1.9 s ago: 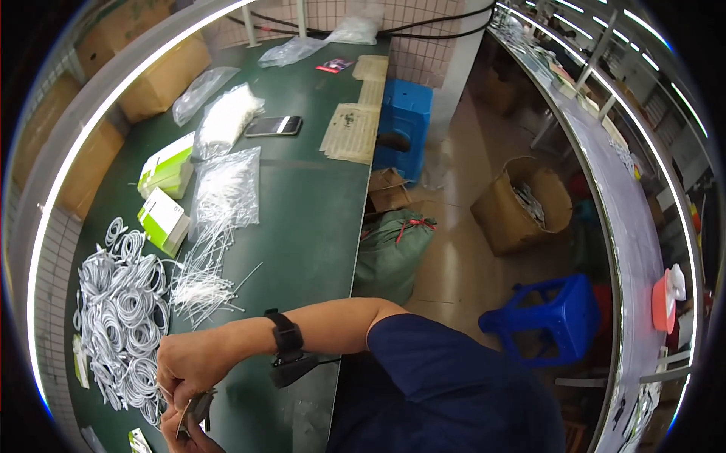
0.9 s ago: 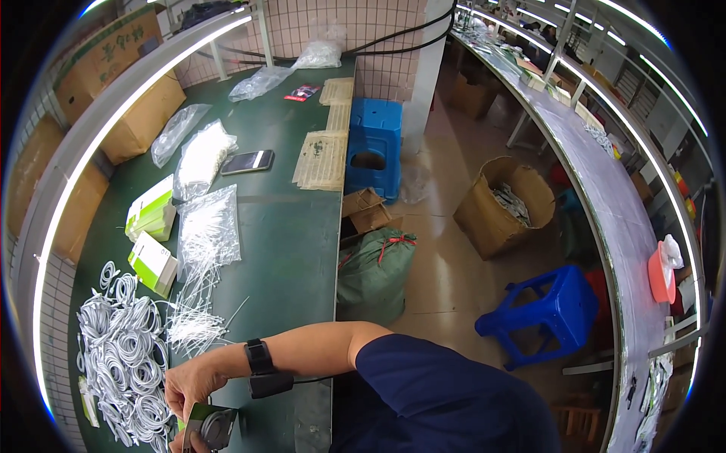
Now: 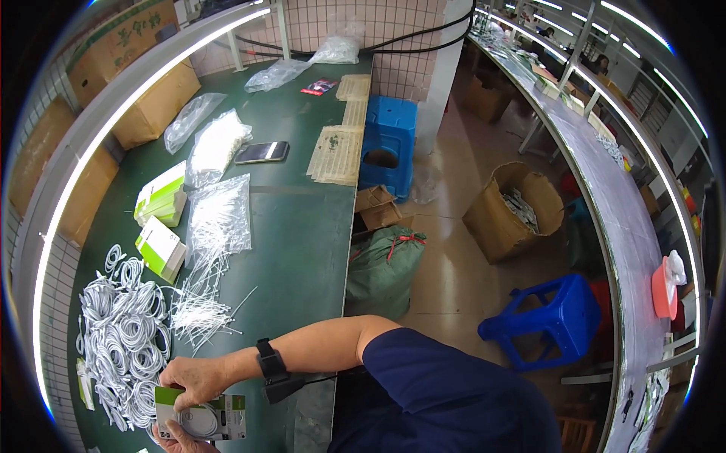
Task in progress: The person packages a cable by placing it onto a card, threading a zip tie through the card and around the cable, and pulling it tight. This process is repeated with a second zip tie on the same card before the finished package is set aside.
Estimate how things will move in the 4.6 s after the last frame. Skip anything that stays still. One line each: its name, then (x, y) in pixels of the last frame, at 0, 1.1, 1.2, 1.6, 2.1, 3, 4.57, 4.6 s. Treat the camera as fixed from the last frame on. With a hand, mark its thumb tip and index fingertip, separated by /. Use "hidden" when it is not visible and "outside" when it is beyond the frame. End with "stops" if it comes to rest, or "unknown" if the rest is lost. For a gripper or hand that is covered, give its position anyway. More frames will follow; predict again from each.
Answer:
green and white packaging card: (201, 416) (192, 417) (194, 414) (200, 421) (196, 414) (187, 409) (173, 395) (174, 395)
left hand: (172, 417)/(171, 421) (179, 415)/(165, 403) (180, 414)/(168, 402) (183, 423)/(174, 412) (174, 419)/(168, 408) (185, 418)/(174, 413) (159, 402)/(164, 406) (159, 402)/(164, 406)
right hand: (184, 412)/(178, 399) (194, 401)/(179, 406) (197, 403)/(187, 411) (199, 421)/(193, 416) (188, 423)/(189, 416) (210, 424)/(198, 425) (170, 412)/(173, 402) (170, 412)/(174, 403)

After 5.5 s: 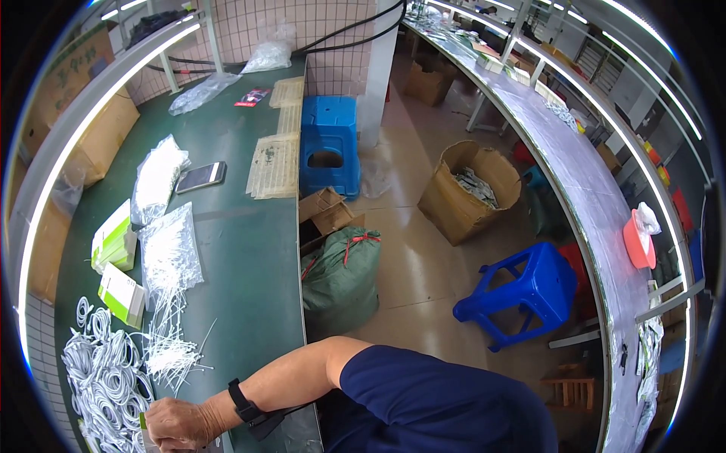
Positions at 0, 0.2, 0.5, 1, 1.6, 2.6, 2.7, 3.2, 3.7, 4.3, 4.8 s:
green and white packaging card: (176, 439) (183, 451) outside stops
right hand: (165, 451)/(166, 444) outside outside outside outside outside outside (189, 452)/outside (189, 449)/outside outside outside

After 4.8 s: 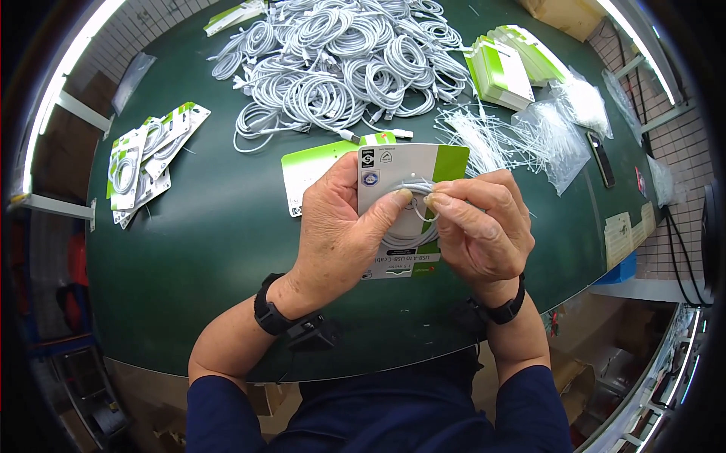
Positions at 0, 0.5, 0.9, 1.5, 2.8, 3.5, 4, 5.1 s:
green and white packaging card: (408, 211) (409, 210) (411, 210) (383, 197) (363, 197) (362, 197) (362, 201) (366, 206)
coiled white USB cable: (410, 214) (410, 213) (411, 215) hidden (360, 195) (357, 198) (358, 204) (359, 205)
white zip tie: (421, 211) (419, 211) (420, 214) hidden (412, 183) hidden hidden hidden
left hand: (406, 195)/(403, 155) (407, 198)/(404, 161) (409, 198)/(403, 166) (374, 189)/(368, 161) (352, 168)/(348, 147) (345, 182)/(328, 183) (351, 184)/(341, 182) (342, 176)/(345, 177)
right hand: (428, 203)/(439, 200) (426, 200)/(435, 197) (423, 202)/(433, 201) (407, 206)/(412, 199) (424, 157)/(429, 153) (388, 177)/(382, 170) (382, 156)/(387, 156) (390, 142)/(392, 145)

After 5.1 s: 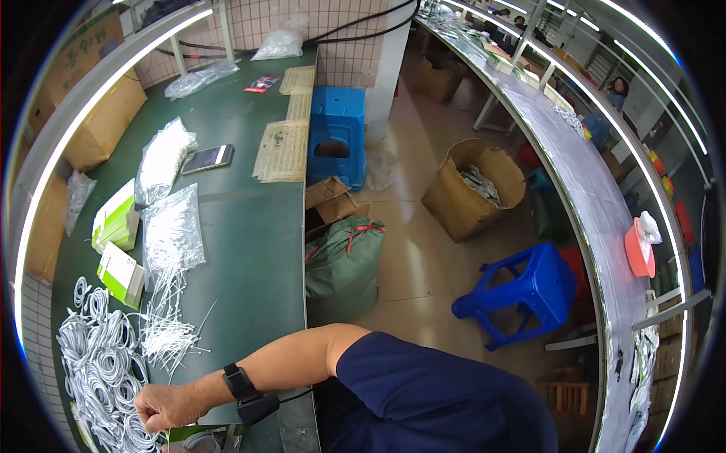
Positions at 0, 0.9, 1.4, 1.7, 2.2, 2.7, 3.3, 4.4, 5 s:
green and white packaging card: (203, 439) (187, 442) (192, 428) (181, 439) (185, 438) (188, 439) (185, 441) (185, 434) (148, 408)
coiled white USB cable: (202, 444) (187, 448) (191, 429) (182, 440) (185, 437) (185, 437) (182, 438) (189, 432) (150, 402)
left hand: (180, 452)/(183, 448) (161, 452)/(157, 445) (176, 439)/(155, 437) (173, 436)/(143, 443) (177, 434)/(164, 435) (174, 432)/(165, 435) (170, 433)/(161, 437) (181, 436)/(167, 425) outside
right hand: (154, 432)/(157, 429) (172, 448)/(164, 432) (176, 425)/(165, 411) (173, 423)/(143, 405) (176, 425)/(163, 415) (174, 426)/(162, 422) (171, 424)/(164, 421) (163, 400)/(134, 374) (151, 386)/(144, 373)

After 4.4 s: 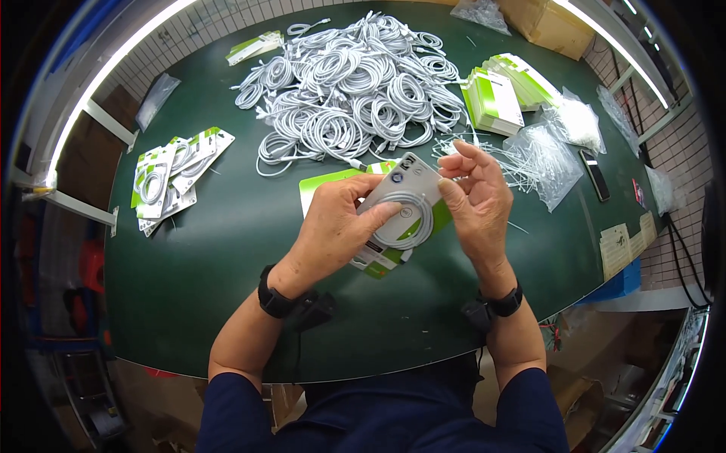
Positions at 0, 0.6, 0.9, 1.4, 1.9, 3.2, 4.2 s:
green and white packaging card: (397, 214) (406, 157) (391, 151) (350, 168) (305, 183) hidden hidden
coiled white USB cable: (403, 220) (418, 162) (401, 159) (357, 184) (311, 196) hidden hidden
left hand: (395, 210)/(397, 186) (363, 171)/(341, 143) (386, 191)/(383, 186) (340, 192)/(338, 184) (295, 203)/(294, 193) (321, 140)/(339, 128) (364, 161)/(363, 134)
right hand: (439, 186)/(458, 146) (455, 172)/(454, 156) (437, 178)/(439, 163) (387, 226)/(393, 209) (390, 224)/(392, 213) (381, 223)/(382, 220) (388, 205)/(382, 207)

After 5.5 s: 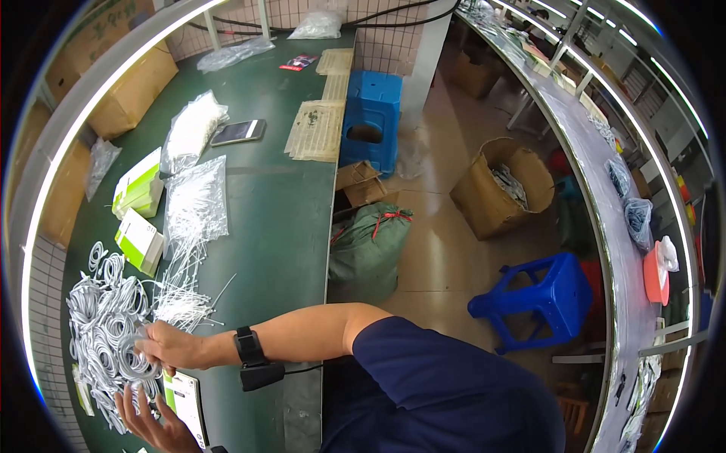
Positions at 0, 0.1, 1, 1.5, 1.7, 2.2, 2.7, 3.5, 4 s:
coiled white USB cable: (137, 356) (132, 345) (132, 345) (142, 343) (141, 370) (192, 413) (222, 413) (190, 415) (163, 389)
left hand: (154, 398)/(146, 388) (150, 401)/(140, 390) (122, 390)/(124, 376) (120, 378)/(128, 379) (123, 391)/(126, 386) (187, 415)/(176, 396) (218, 414)/(212, 401) (180, 429)/(142, 434) (177, 393)/(143, 381)
right hand: (135, 347)/(149, 360) (133, 331)/(141, 346) (126, 361)/(135, 376) (131, 351)/(139, 367) (137, 377)/(140, 374) (178, 397)/(200, 403) (219, 412)/(236, 406) (204, 417)/(211, 410) (154, 394)/(162, 400)

